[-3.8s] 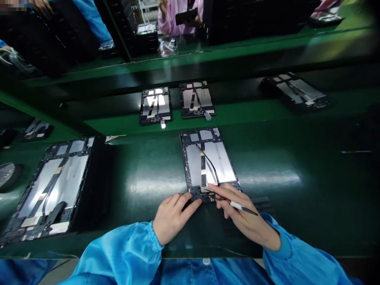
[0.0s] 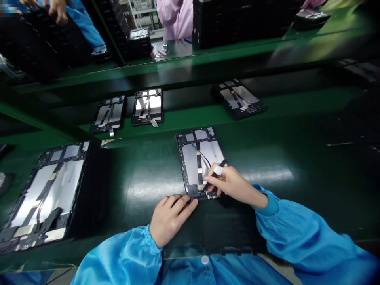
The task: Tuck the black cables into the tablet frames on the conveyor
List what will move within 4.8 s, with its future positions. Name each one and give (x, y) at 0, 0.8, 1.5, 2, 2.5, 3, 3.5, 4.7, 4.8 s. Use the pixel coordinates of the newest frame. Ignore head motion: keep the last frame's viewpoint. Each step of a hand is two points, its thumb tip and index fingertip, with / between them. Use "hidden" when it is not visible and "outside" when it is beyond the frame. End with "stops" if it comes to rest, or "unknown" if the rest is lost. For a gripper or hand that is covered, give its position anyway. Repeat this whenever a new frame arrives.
open tablet frame with black cable: (202, 162) (204, 161) (206, 160) (191, 157) (158, 100) stops
open tablet frame with black cable: (147, 107) (147, 107) (147, 107) (147, 107) (147, 107) (108, 91) (189, 167) (209, 164) (209, 164)
black tweezers with white tape: (216, 174) (223, 181) (221, 181) (221, 163) (219, 180) (217, 196) (246, 209) (213, 202) (211, 199)
left hand: (186, 208)/(195, 200) (186, 206)/(195, 200) (190, 204)/(203, 196) (195, 193)/(199, 182) (137, 116)/(133, 113) (112, 111)/(114, 115) (167, 177)/(171, 174) (195, 199)/(197, 198) (194, 198)/(197, 198)
right hand: (203, 179)/(208, 182) (210, 182)/(212, 187) (210, 182)/(213, 187) (213, 160)/(213, 165) unknown

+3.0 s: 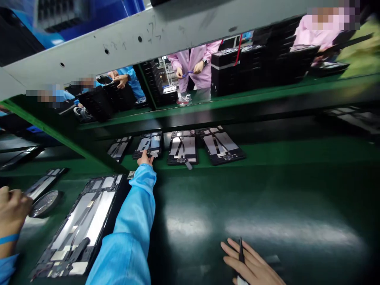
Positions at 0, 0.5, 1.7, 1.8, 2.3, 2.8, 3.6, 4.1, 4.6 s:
open tablet frame with black cable: (148, 145) (203, 217) (229, 218) (228, 217) stops
black tweezers with white tape: (241, 262) outside (237, 270) (234, 264) (232, 262) (229, 262) (247, 275) (250, 278) (256, 281)
left hand: (144, 149)/(145, 150) (185, 223)/(188, 219) (214, 258)/(217, 258) (213, 257)/(217, 258) (212, 255)/(215, 257) (212, 259)/(214, 261) (205, 268)/(215, 257) (206, 268)/(215, 257) (204, 269)/(214, 261)
right hand: (238, 276)/(219, 253) (260, 284)/(254, 263) (227, 257)/(216, 250) (223, 254)/(213, 248) (223, 255)/(215, 246) (228, 260)/(214, 245) (229, 257)/(220, 249) (232, 266)/(231, 268) (237, 270)/(230, 265)

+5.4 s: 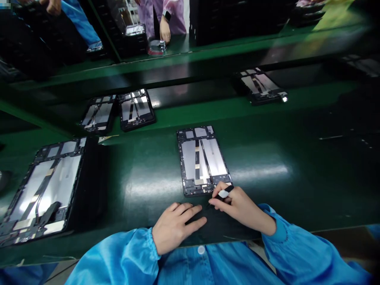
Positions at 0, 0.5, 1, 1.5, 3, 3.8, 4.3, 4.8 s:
open tablet frame with black cable: (203, 161) (203, 161) (201, 158) (199, 158) (201, 156) (199, 156) (163, 97) (155, 94)
open tablet frame with black cable: (137, 109) (137, 109) (137, 109) (137, 109) (137, 109) (137, 109) (137, 109) (75, 97)
black tweezers with white tape: (222, 195) (224, 183) (204, 169) (203, 169) (219, 174) (222, 162) (220, 157) (218, 152)
left hand: (196, 223)/(206, 218) (196, 221)/(204, 215) (185, 200)/(189, 195) (185, 200)/(189, 195) (184, 200)/(195, 193) (197, 201)/(197, 190) (157, 115)/(154, 110) (91, 113)/(91, 119)
right hand: (210, 199)/(213, 200) (208, 186)/(214, 190) (191, 176)/(198, 177) (191, 176)/(198, 177) (206, 176)/(211, 180) (214, 155)/(217, 162) unknown

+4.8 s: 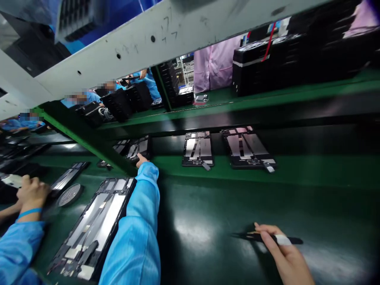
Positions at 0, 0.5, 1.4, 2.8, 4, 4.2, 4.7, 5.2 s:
open tablet frame with black cable: (139, 148) (182, 148) (256, 259) (252, 248) (248, 243) (249, 243) (248, 240) (251, 243)
black tweezers with white tape: (272, 238) (284, 239) outside outside outside outside outside outside
left hand: (144, 152)/(143, 155) (174, 159)/(177, 158) outside/(215, 250) outside outside outside outside outside
right hand: (261, 231)/(255, 232) (274, 229)/(256, 217) outside/(296, 277) outside outside outside outside outside

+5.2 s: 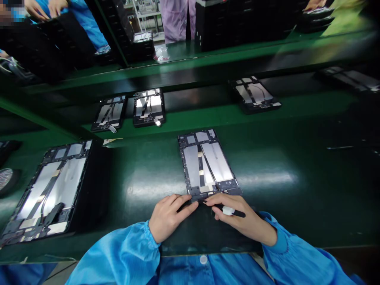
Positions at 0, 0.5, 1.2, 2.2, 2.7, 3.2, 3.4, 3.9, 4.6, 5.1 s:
open tablet frame with black cable: (207, 164) (208, 166) (204, 164) (204, 163) (205, 162) (205, 162) (206, 162) (196, 165) (137, 102) (137, 102)
open tablet frame with black cable: (148, 107) (148, 107) (148, 107) (148, 107) (148, 107) (148, 107) (148, 107) (148, 107) (148, 107) (170, 138)
black tweezers with white tape: (227, 210) (231, 209) (212, 177) (212, 177) (224, 182) (224, 181) (224, 181) (230, 170) (233, 163) (229, 160)
left hand: (188, 207)/(196, 201) (203, 236)/(214, 232) (192, 209)/(195, 206) (189, 208)/(198, 202) (189, 207)/(199, 202) (190, 206)/(200, 200) (193, 206)/(202, 200) (196, 210)/(199, 201) (103, 116)/(95, 117) unknown
right hand: (213, 208)/(206, 207) (216, 213)/(220, 216) (200, 184)/(205, 184) (200, 183)/(206, 184) (212, 182)/(216, 188) (212, 183)/(216, 188) (211, 183)/(215, 189) (220, 166)/(223, 173) (224, 160)/(219, 164) (221, 154)/(213, 159)

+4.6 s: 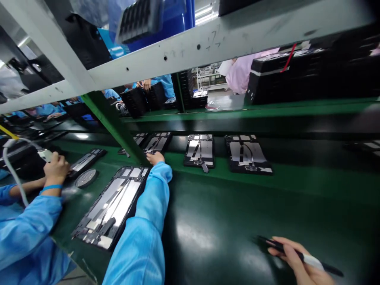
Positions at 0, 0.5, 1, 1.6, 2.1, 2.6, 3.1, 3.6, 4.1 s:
open tablet frame with black cable: (157, 143) (180, 170) (226, 223) (254, 236) (256, 237) (259, 237) (259, 235) stops
black tweezers with white tape: (303, 256) (297, 250) (325, 271) outside outside outside outside outside outside
right hand: (287, 244)/(276, 244) (283, 236)/(268, 235) (306, 251)/(285, 231) outside/(298, 270) outside/(257, 269) outside/(242, 272) (249, 284)/(235, 270) outside/(237, 270) outside

